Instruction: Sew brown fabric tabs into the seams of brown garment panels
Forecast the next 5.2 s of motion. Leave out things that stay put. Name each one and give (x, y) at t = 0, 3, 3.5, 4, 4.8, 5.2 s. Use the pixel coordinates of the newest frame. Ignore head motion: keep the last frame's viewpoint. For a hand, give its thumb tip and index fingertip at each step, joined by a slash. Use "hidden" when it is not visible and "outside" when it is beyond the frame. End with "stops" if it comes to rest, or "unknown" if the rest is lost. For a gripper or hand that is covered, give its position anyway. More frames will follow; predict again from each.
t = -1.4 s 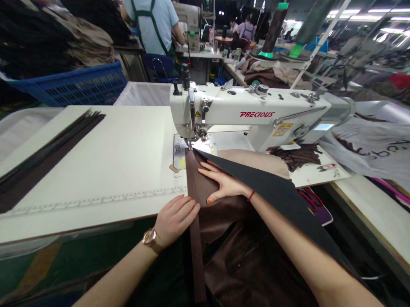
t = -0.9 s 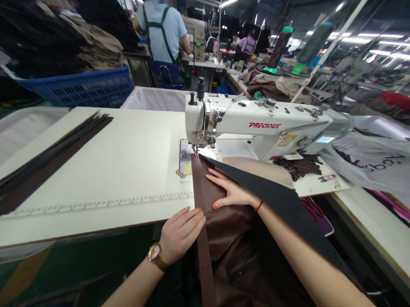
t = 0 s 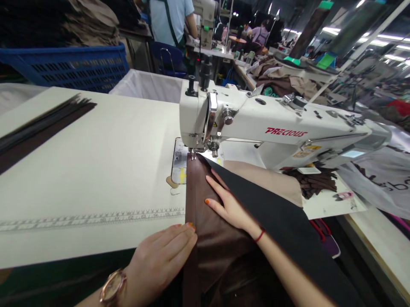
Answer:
brown garment panel with black and beige lining: (237, 239) (252, 237) (215, 236) (179, 235) (185, 211) (182, 237)
long brown fabric strip: (191, 226) (192, 175) (193, 173) (193, 172) (191, 188) (192, 193)
right hand: (208, 200)/(206, 177) (207, 196)/(193, 191) unknown

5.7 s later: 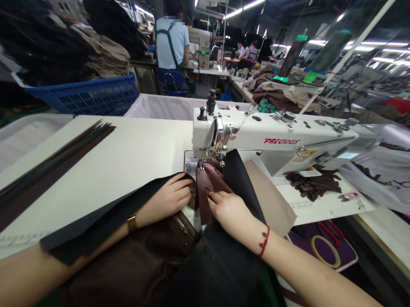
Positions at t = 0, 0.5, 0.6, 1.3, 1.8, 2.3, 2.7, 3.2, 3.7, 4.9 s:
brown garment panel with black and beige lining: (195, 239) (196, 246) (199, 253) (198, 240) (198, 245) (199, 245) (197, 239) (199, 233) (197, 231) (201, 238)
long brown fabric strip: (204, 198) (199, 192) (200, 200) (200, 200) (200, 201) (201, 193) (200, 191) (202, 179) (201, 179) (204, 193)
left hand: (188, 197)/(191, 200) (192, 202)/(190, 205) (192, 205)/(192, 207) (190, 207)/(200, 205) (190, 203)/(199, 202) (193, 213)/(201, 210) (197, 213)/(206, 210) (197, 188)/(202, 190) (196, 192)/(202, 188) (200, 198)/(200, 203)
right hand: (211, 206)/(207, 201) (204, 209)/(203, 209) (204, 210)/(202, 208) (204, 211)/(197, 210) (203, 212)/(200, 212) (210, 213)/(200, 203) (207, 212)/(199, 201) (207, 188)/(201, 190) (207, 187)/(199, 188) (207, 200)/(208, 206)

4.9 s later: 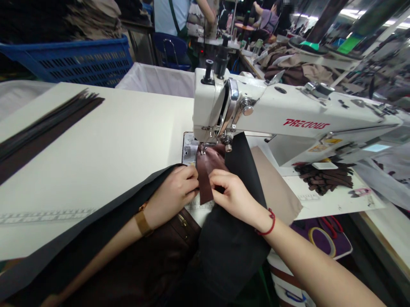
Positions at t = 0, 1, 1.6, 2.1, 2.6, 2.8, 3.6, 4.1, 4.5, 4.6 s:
brown garment panel with black and beige lining: (199, 230) (199, 229) (199, 231) (198, 231) (198, 229) (195, 230) (202, 227) (211, 219) (213, 212) (212, 210)
left hand: (199, 186)/(199, 192) (197, 237)/(202, 198) (195, 232)/(202, 199) (194, 232)/(202, 199) (195, 231)/(204, 199) (192, 226)/(201, 202) (190, 240)/(203, 197) (192, 237)/(203, 199) (191, 231)/(202, 194) (191, 226)/(202, 189)
right hand: (207, 189)/(209, 196) (208, 193)/(203, 192) (202, 179)/(207, 187) (202, 178)/(207, 186) (202, 185)/(206, 193) (203, 197)/(201, 198) (216, 217)/(202, 202) (221, 214)/(206, 202) (221, 211)/(206, 197) (220, 207)/(205, 193)

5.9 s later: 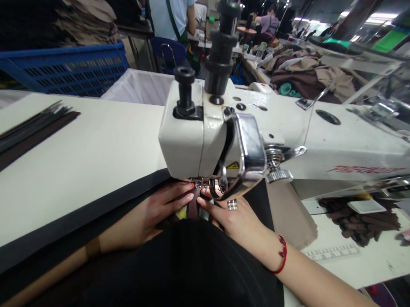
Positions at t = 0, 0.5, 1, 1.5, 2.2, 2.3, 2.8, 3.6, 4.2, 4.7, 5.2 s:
brown garment panel with black and beige lining: (195, 239) (195, 234) (197, 242) (192, 265) (177, 261) (181, 256) (204, 225) (206, 221) stops
left hand: (177, 225)/(196, 198) (178, 227)/(196, 197) (179, 226)/(197, 198) (198, 226)/(204, 201) (179, 200)/(194, 188) (181, 204)/(195, 188) (191, 224)/(195, 194) (190, 222)/(194, 195) (190, 218)/(194, 190) (191, 214)/(193, 191) (191, 212)/(193, 192)
right hand: (204, 217)/(198, 204) (206, 214)/(199, 203) (244, 224)/(232, 203) (231, 211)/(218, 204) (204, 212)/(204, 210) (209, 207)/(206, 205) (218, 198)/(215, 200) (225, 193)/(227, 204) (222, 193)/(217, 199) (220, 190)/(213, 195) unknown

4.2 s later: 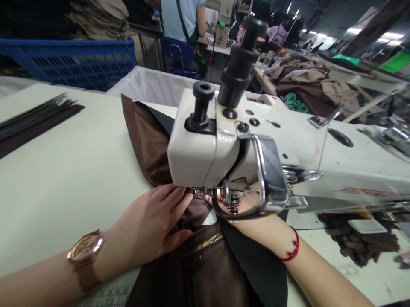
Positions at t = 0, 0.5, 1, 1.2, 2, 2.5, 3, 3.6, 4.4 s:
brown garment panel with black and beige lining: (205, 229) (203, 229) (204, 228) (206, 227) (204, 225) (199, 208) (208, 214) (221, 234) (215, 228)
left hand: (187, 224)/(193, 196) (188, 221)/(192, 196) (188, 218)/(192, 197) (190, 218)/(193, 196) (187, 210)/(190, 191) (170, 245)/(192, 218) (205, 274)/(202, 280) outside/(184, 292) (172, 279)/(192, 260)

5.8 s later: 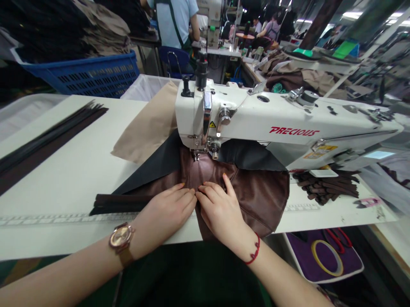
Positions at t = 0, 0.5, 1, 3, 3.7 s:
right hand: (202, 202)/(195, 195) (200, 201)/(194, 192) (201, 197)/(194, 189) (249, 212)/(242, 209) (218, 229)/(209, 219)

